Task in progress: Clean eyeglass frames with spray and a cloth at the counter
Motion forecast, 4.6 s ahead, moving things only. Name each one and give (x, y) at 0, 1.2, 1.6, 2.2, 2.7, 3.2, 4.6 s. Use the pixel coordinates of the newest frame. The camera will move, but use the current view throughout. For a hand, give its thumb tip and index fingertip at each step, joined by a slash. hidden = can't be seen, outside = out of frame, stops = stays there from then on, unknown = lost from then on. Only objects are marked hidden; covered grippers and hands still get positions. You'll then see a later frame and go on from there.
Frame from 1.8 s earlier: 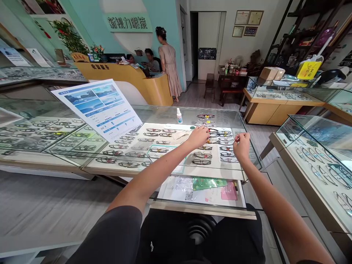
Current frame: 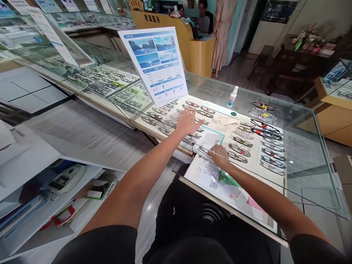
dark eyeglasses with red tag: (261, 132) (261, 131) (261, 133) (216, 175) (209, 141) hidden (207, 141)
black eyeglasses: (263, 125) (263, 125) (263, 125) (263, 125) (263, 125) (263, 125) (228, 183)
left hand: (205, 119)/(196, 109) (204, 118)/(195, 108) (204, 118)/(196, 108) (204, 118)/(196, 109) (204, 118)/(195, 109) (205, 118)/(196, 109) (194, 114)/(197, 114)
right hand: (211, 151)/(210, 153) (268, 131)/(266, 130) (269, 132)/(266, 133) (224, 175)/(223, 177) (213, 142)/(213, 143) unknown

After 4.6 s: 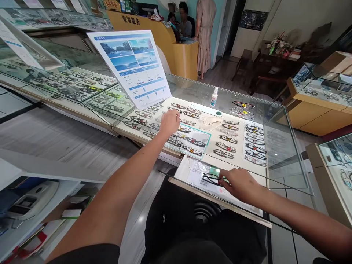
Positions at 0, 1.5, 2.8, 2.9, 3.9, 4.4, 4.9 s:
beige cleaning cloth: (211, 121) (211, 121) (211, 121) (211, 121) (185, 113) stops
black eyeglasses: (213, 180) (197, 135) stops
light thin-rimmed eyeglasses: (242, 116) (242, 116) (237, 118) (236, 134) (208, 152) (204, 127) (201, 126)
left hand: (177, 116)/(181, 116) (182, 111)/(173, 105) (182, 111)/(173, 105) (186, 113)/(186, 107) (180, 113)/(174, 105) (175, 110)/(165, 105) (175, 110)/(165, 105)
right hand: (221, 179)/(221, 179) (195, 143)/(197, 140) (239, 119)/(240, 122) (239, 136)/(241, 139) (212, 153)/(212, 155) (207, 128)/(207, 128) (205, 127)/(205, 128)

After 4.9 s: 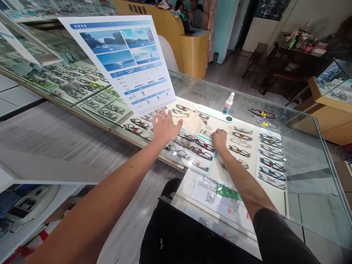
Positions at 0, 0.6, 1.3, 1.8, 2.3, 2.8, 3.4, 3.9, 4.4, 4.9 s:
wire eyeglasses with yellow tag: (263, 123) (263, 123) (264, 123) (259, 120) (217, 212) (212, 190) (214, 147) (218, 128) (215, 126) (218, 129)
left hand: (181, 119)/(170, 111) (178, 118)/(169, 111) (180, 118)/(169, 110) (177, 118)/(169, 110) (184, 122)/(181, 111) (185, 124)/(182, 111) (191, 126)/(190, 112) stops
right hand: (214, 136)/(213, 136) (200, 159)/(198, 159) (271, 124)/(267, 124) (264, 122)/(262, 124) (231, 218)/(227, 221) (220, 192)/(218, 194) (216, 148)/(214, 149) (220, 129)/(219, 130) (213, 130)/(214, 127) (213, 194)/(208, 196)

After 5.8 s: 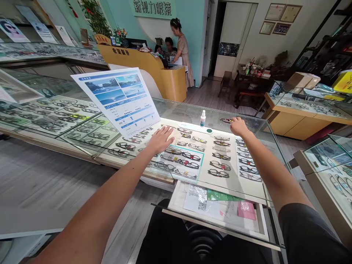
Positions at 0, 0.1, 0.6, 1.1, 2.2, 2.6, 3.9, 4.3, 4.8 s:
dark eyeglasses with red and yellow tags: (229, 121) (230, 121) (213, 200) (206, 171) (202, 134) stops
left hand: (174, 137)/(173, 128) (174, 137)/(173, 128) (174, 137)/(173, 128) (175, 137)/(173, 129) (174, 137)/(172, 129) (174, 137)/(172, 128) (169, 135)/(172, 131) (169, 136)/(172, 131) (167, 136)/(168, 134)
right hand: (231, 125)/(229, 124) (231, 126)/(229, 124) (232, 215)/(214, 203) (205, 182)/(207, 171) (196, 137)/(199, 136) (187, 151)/(189, 148) (233, 188)/(240, 180) (235, 186)/(234, 167) (234, 186)/(235, 167)

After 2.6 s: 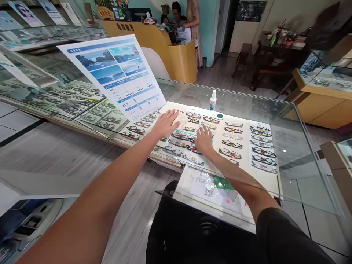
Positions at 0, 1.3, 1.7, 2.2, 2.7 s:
left hand: (180, 122)/(179, 113) (175, 120)/(178, 115) (175, 120)/(178, 115) (173, 121)/(174, 118) (175, 123)/(175, 118)
right hand: (194, 138)/(196, 135) (242, 180)/(251, 172) (246, 178)/(247, 158) (245, 178)/(248, 158) (233, 214)/(222, 205)

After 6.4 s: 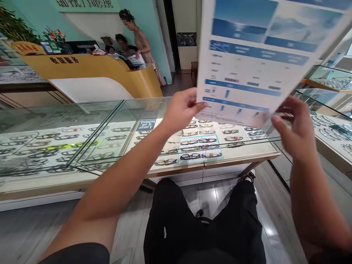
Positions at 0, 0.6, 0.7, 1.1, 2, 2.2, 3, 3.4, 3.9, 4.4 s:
blue and white display sign: (256, 51) (286, 71) (283, 79) (277, 85) (266, 93) stops
beige cleaning cloth: (174, 137) (174, 137) (174, 137) (174, 137) (165, 137) (136, 135) (131, 136) stops
white drawer with plastic bags: (177, 178) (177, 178) (177, 178) (177, 178) (177, 178) (177, 178) (174, 178) (173, 179) (162, 177) (163, 187)
left hand: (209, 103)/(205, 97) (183, 135)/(185, 131) (176, 144)/(177, 139) (170, 143)/(171, 140) (164, 141)/(163, 141) (136, 140)/(133, 141) (183, 170)/(181, 173) (183, 167)/(182, 171) (184, 177)/(182, 181) (186, 209)/(181, 209)
right hand: (270, 121)/(282, 100) (279, 97)/(280, 103) (276, 99)/(278, 105) (270, 103)/(271, 108) (251, 125)/(255, 126) (251, 124)/(255, 130) (254, 122)/(257, 127) (254, 122)/(257, 126) (256, 122)/(259, 125) (257, 121)/(259, 124)

